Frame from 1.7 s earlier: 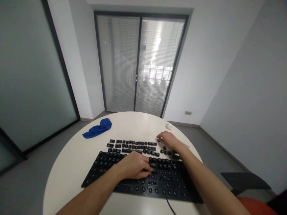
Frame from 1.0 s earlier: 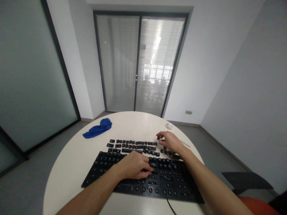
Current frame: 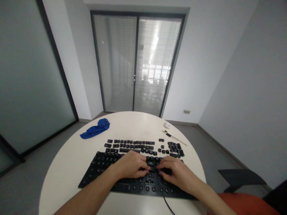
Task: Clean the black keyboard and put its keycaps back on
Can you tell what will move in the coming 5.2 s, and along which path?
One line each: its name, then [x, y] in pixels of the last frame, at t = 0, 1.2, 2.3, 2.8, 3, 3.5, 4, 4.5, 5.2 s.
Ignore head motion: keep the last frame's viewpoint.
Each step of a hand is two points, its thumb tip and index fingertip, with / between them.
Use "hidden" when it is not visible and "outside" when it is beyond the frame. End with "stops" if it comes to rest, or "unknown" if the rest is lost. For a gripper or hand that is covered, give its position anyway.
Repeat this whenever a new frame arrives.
small black keycap: [160, 140] [160, 140] [160, 140] [159, 139] [158, 137] [161, 165] [162, 169] stops
left hand: [147, 172]/[150, 171] [148, 173]/[149, 171] [151, 172]/[155, 172] [151, 173]/[155, 171] [151, 172]/[155, 171] [150, 173]/[155, 171] stops
right hand: [162, 173]/[157, 171] [163, 172]/[163, 176] [163, 140]/[161, 140] [160, 141]/[157, 139] [159, 139]/[157, 137] [165, 168]/[160, 165] [165, 173]/[162, 171] [165, 173]/[165, 175] [166, 174]/[166, 177]

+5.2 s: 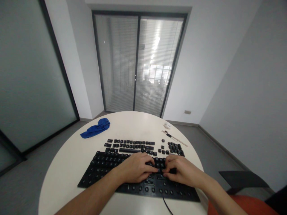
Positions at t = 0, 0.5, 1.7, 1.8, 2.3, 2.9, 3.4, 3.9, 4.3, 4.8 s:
small black keycap: [163, 140] [163, 140] [167, 166] [167, 170] [167, 171] [166, 171] [166, 172] [166, 172] [155, 171] [155, 171]
right hand: [166, 175]/[166, 178] [167, 140]/[163, 139] [169, 168]/[166, 165] [169, 173]/[166, 169] [169, 174]/[167, 175] [170, 173]/[169, 177] [169, 173]/[173, 179] [169, 174]/[171, 177] [172, 140]/[170, 140] [170, 143]/[168, 143]

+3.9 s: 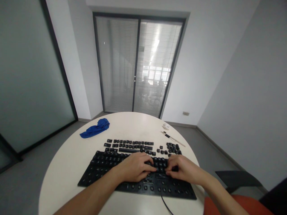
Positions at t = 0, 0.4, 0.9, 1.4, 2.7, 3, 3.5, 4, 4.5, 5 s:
black keyboard: [137, 175] [137, 175] [137, 175] [126, 175] [124, 174] stops
small black keycap: [164, 170] [153, 170] stops
small black keycap: [168, 144] [168, 144] [167, 144] [164, 144] [158, 171] stops
left hand: [148, 173]/[156, 172] [148, 173]/[156, 172] [149, 173]/[154, 172] [146, 172]/[142, 172] [145, 171]/[139, 168] stops
right hand: [167, 172]/[169, 176] [170, 141]/[168, 140] [168, 144]/[166, 144] [164, 143]/[162, 144] [158, 173]/[156, 172] [159, 172]/[160, 174] [159, 172]/[159, 175] [163, 172]/[160, 174] [163, 173]/[162, 177] [161, 174]/[164, 181]

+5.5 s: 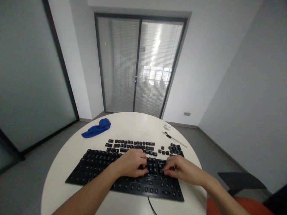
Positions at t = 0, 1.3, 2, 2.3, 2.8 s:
small black keycap: [172, 145] [167, 164] [165, 171] stops
right hand: [165, 171]/[164, 175] [169, 166]/[166, 165] [167, 172]/[165, 176] [168, 176]/[164, 174] [168, 173]/[165, 173]

